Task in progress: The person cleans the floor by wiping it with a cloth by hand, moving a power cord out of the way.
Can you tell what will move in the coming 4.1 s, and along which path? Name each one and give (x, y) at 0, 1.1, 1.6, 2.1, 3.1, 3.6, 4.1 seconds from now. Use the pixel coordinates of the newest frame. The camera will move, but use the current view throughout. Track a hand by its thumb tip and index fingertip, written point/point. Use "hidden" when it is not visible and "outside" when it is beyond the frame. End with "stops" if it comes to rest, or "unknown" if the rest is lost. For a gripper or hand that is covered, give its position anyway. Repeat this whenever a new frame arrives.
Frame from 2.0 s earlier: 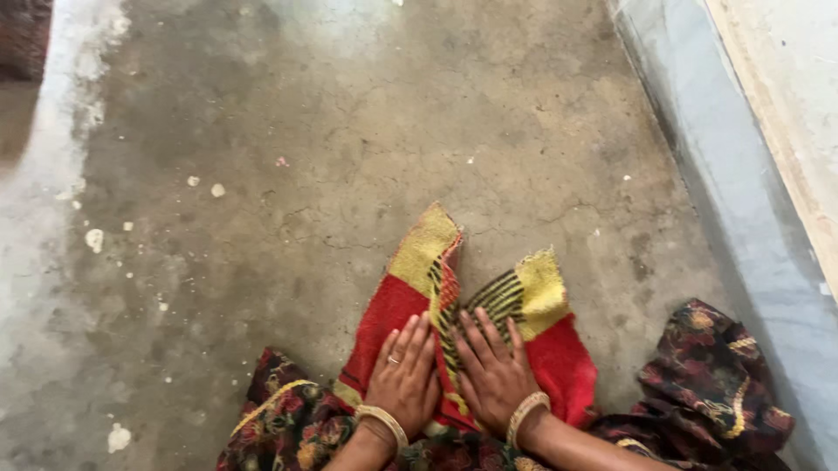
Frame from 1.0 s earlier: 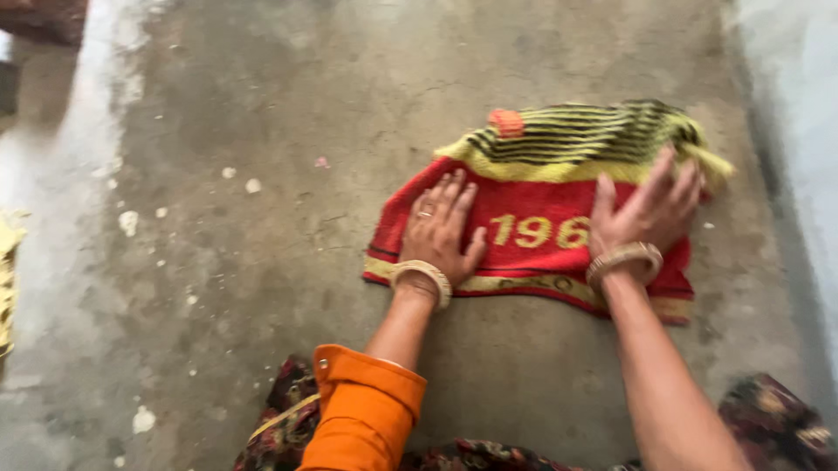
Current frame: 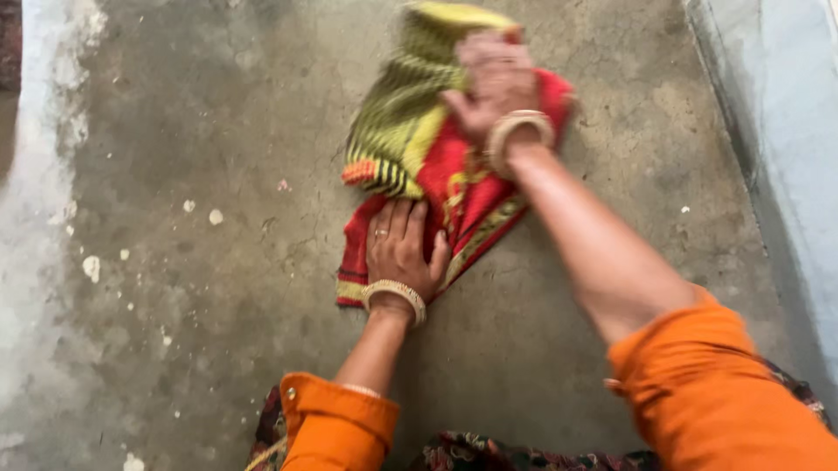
red, yellow and brown knitted cloth: (445, 154) (458, 361) (457, 187) (456, 34) (475, 434) (520, 400) (509, 228)
left hand: (440, 235)/(420, 203) (438, 386)/(424, 326) unknown
right hand: (446, 98)/(466, 52) (470, 374)/(475, 333) unknown

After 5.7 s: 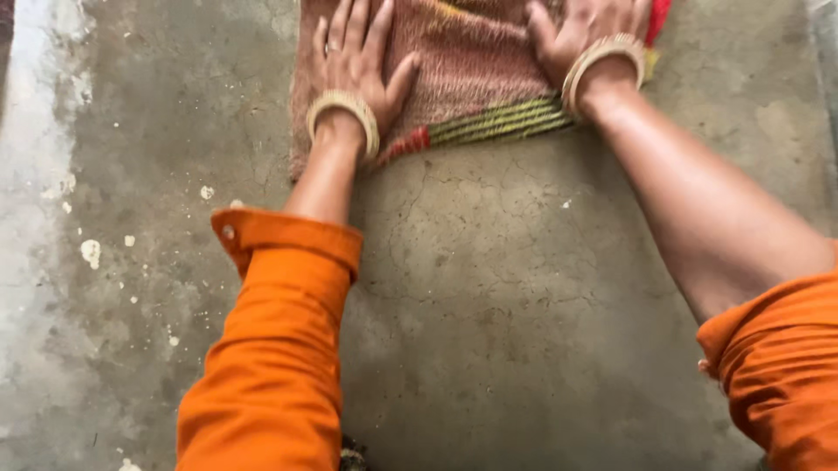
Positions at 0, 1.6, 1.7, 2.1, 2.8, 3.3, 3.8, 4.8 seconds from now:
red, yellow and brown knitted cloth: (465, 68) (509, 139) (530, 132) (574, 220) (614, 357) (365, 264) outside (338, 409)
left hand: (419, 45)/outside (488, 141)/(460, 68) (508, 138)/(484, 62) (548, 267)/(539, 182) (592, 424)/(594, 339) (347, 299)/(295, 235) outside/(280, 469) (329, 450)/(309, 397)

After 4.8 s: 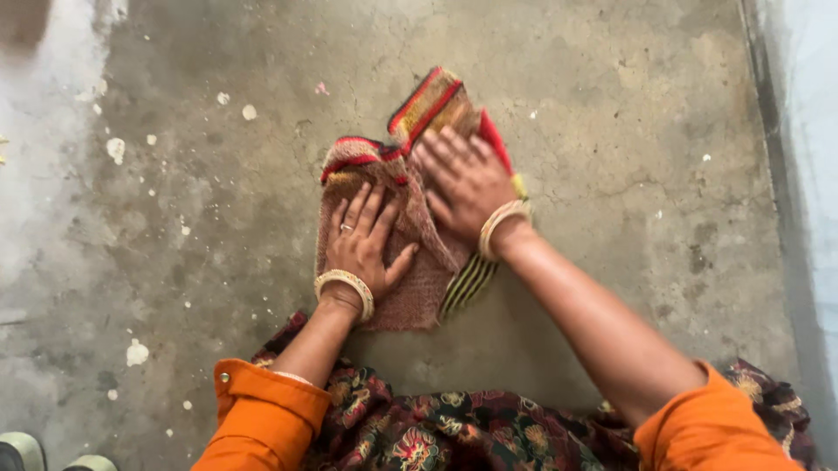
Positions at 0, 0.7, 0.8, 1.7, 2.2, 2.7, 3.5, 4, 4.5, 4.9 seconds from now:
red, yellow and brown knitted cloth: (419, 209) (465, 202) (465, 205) (461, 206) (455, 235) (458, 214) (462, 215) (551, 238) (475, 133) (304, 318)
left hand: (412, 247)/(396, 198) (409, 241)/(392, 192) (408, 241)/(391, 193) (406, 243)/(388, 196) (406, 257)/(388, 211) (404, 252)/(393, 207) (396, 251)/(380, 205) (537, 283)/(533, 223) (430, 141)/(400, 96) (278, 343)/(244, 308)
right hand: (431, 188)/(428, 140) (519, 196)/(553, 156) (518, 196)/(552, 160) (487, 109)/(488, 117) (412, 255)/(420, 202) (486, 138)/(529, 100) (520, 180)/(542, 139) (567, 197)/(609, 164) (495, 116)/(524, 80) (329, 334)/(317, 291)

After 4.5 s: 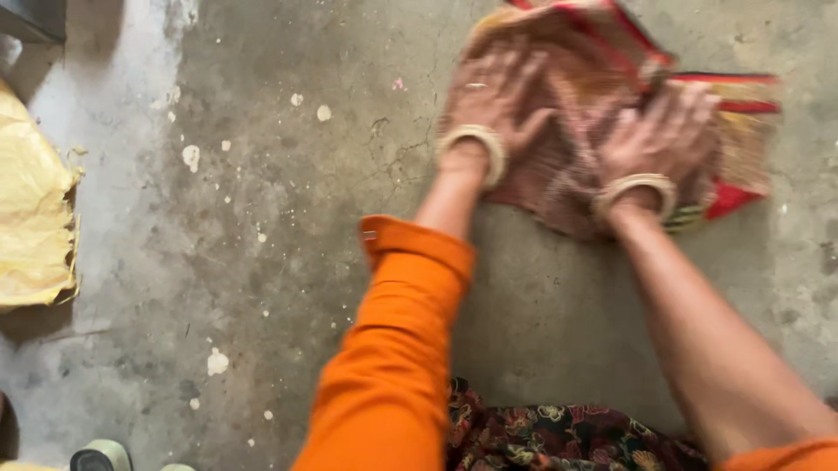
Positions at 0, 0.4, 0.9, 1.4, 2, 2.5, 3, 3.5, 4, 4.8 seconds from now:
red, yellow and brown knitted cloth: (596, 124) (345, 245) (358, 218) (672, 179) (667, 251) (651, 86) (397, 160) (487, 193) outside (614, 138)
left hand: (548, 114)/(536, 53) (313, 259)/(292, 213) (339, 202)/(310, 163) (627, 197)/(639, 122) (612, 279)/(652, 216) (621, 66)/outside (364, 197)/(360, 132) (466, 217)/(476, 150) outside (538, 159)/(534, 90)
right hand: (623, 114)/(674, 86) (363, 268)/(366, 224) (384, 223)/(386, 184) (773, 203)/(808, 170) (732, 310)/(769, 296) (726, 91)/(768, 62) (408, 193)/(415, 146) (503, 226)/(511, 189) outside (702, 155)/(735, 116)

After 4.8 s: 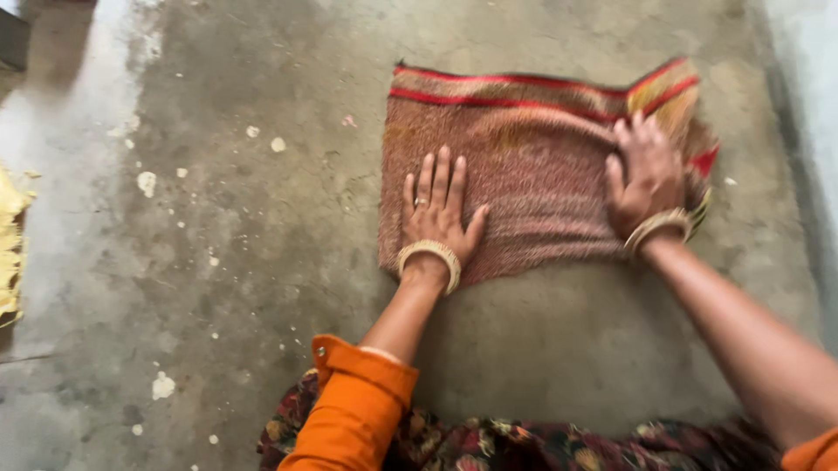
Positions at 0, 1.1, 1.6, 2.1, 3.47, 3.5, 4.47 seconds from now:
red, yellow and brown knitted cloth: (537, 170) (606, 151) (656, 108) (429, 59) (673, 349) (675, 345) outside
left hand: (484, 208)/(457, 156) (580, 196)/(565, 131) (636, 125)/(641, 58) (403, 69)/(372, 15) (636, 394)/(641, 333) (642, 397)/(649, 337) unknown
right hand: (609, 158)/(619, 121) (661, 147)/(683, 118) (691, 106)/(725, 84) (444, 85)/(461, 52) (702, 339)/(746, 315) (706, 337)/(752, 316) outside

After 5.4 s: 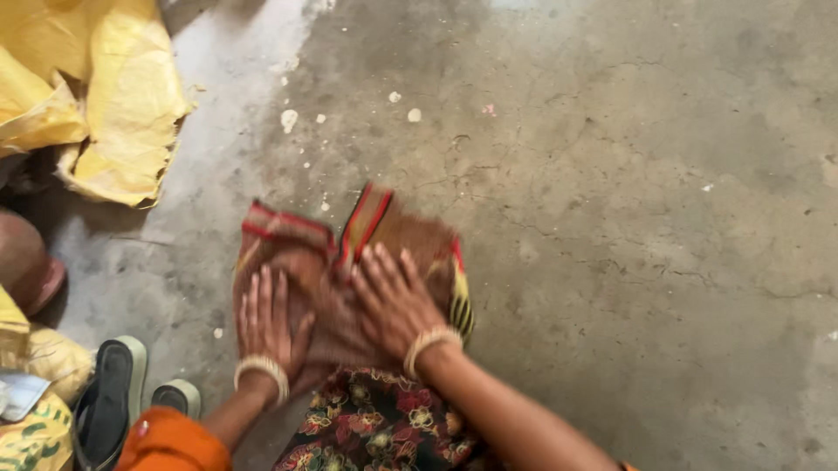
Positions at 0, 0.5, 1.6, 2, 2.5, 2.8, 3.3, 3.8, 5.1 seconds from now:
red, yellow and brown knitted cloth: (343, 294) (378, 236) (682, 345) outside outside outside outside outside outside
left hand: (312, 311)/(279, 267) (361, 223)/(313, 191) (625, 374)/(645, 294) (796, 2)/outside outside outside outside outside outside
right hand: (355, 305)/(357, 256) (385, 252)/(383, 207) (769, 340)/outside outside outside outside outside outside outside

